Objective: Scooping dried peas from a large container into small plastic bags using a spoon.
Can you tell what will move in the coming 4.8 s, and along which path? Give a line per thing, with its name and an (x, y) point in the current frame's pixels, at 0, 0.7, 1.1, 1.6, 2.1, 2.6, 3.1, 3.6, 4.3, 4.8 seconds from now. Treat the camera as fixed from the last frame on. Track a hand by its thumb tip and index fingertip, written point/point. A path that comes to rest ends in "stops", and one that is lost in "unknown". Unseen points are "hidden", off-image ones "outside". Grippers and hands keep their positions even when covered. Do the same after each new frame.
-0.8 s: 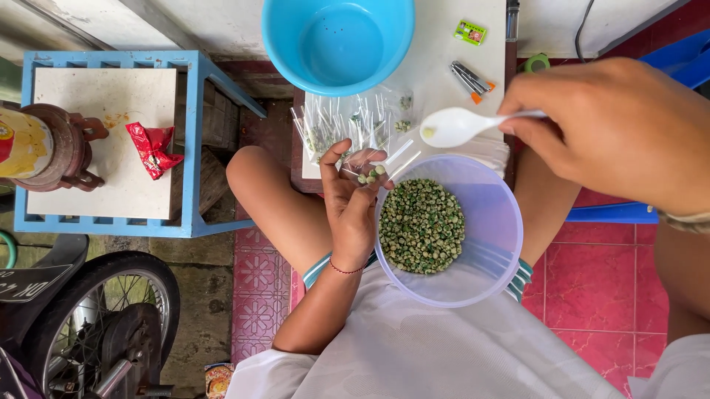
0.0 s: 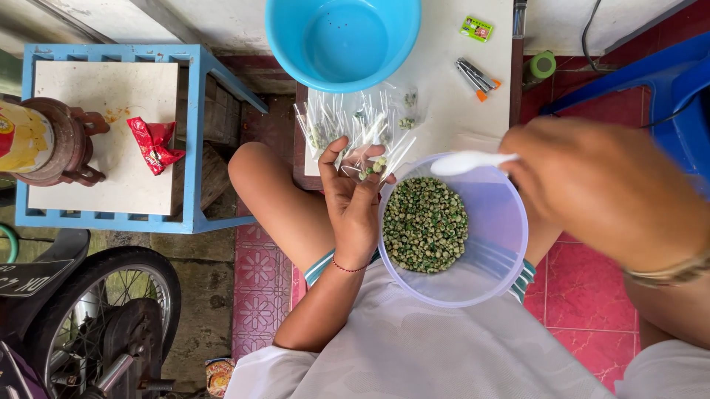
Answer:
white plastic spoon: (479, 161) (420, 205) (422, 208) (422, 206) (436, 217) (486, 139) (460, 121) (440, 131) (433, 135) (441, 141)
left hand: (376, 176)/(345, 145) (376, 178)/(346, 140) (378, 178)/(348, 140) (379, 177)/(350, 139) (380, 186)/(350, 141) (379, 194)/(355, 146) (383, 193)/(359, 147) (385, 197)/(363, 143) (385, 192)/(363, 143) (385, 190)/(364, 144)
right hand: (507, 168)/(527, 173) (442, 199)/(431, 193) (446, 202)/(431, 192) (447, 200)/(430, 191) (467, 212)/(449, 210) (537, 139)/(519, 142) (507, 114)/(495, 123) (475, 130)/(479, 135) (479, 131)/(475, 136) (475, 141)/(482, 144)

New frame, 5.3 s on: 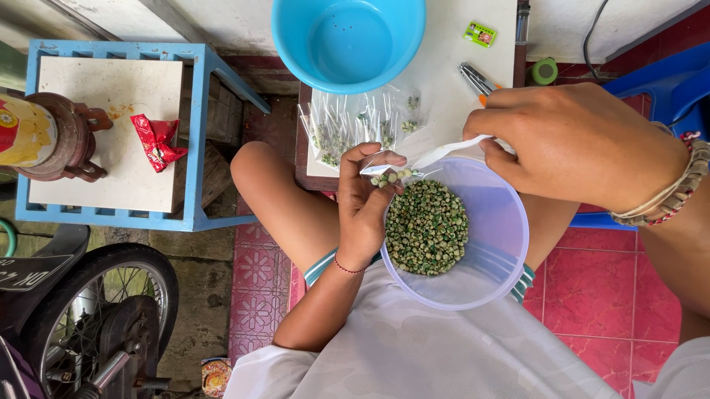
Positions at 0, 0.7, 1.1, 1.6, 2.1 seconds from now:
white plastic spoon: (448, 150) (442, 165) (464, 163) (464, 216) (461, 226)
small clear plastic bag with peas: (395, 173) (392, 177) (393, 175) (361, 163) (335, 148)
left hand: (390, 187)/(377, 150) (392, 186)/(384, 156) (382, 184)/(371, 156) (361, 167)/(343, 148) (346, 159)/(326, 139)
right hand: (487, 145)/(488, 146) (478, 160)/(465, 163) (504, 161)/(492, 166) (494, 216)/(486, 216) (492, 234)/(485, 233)

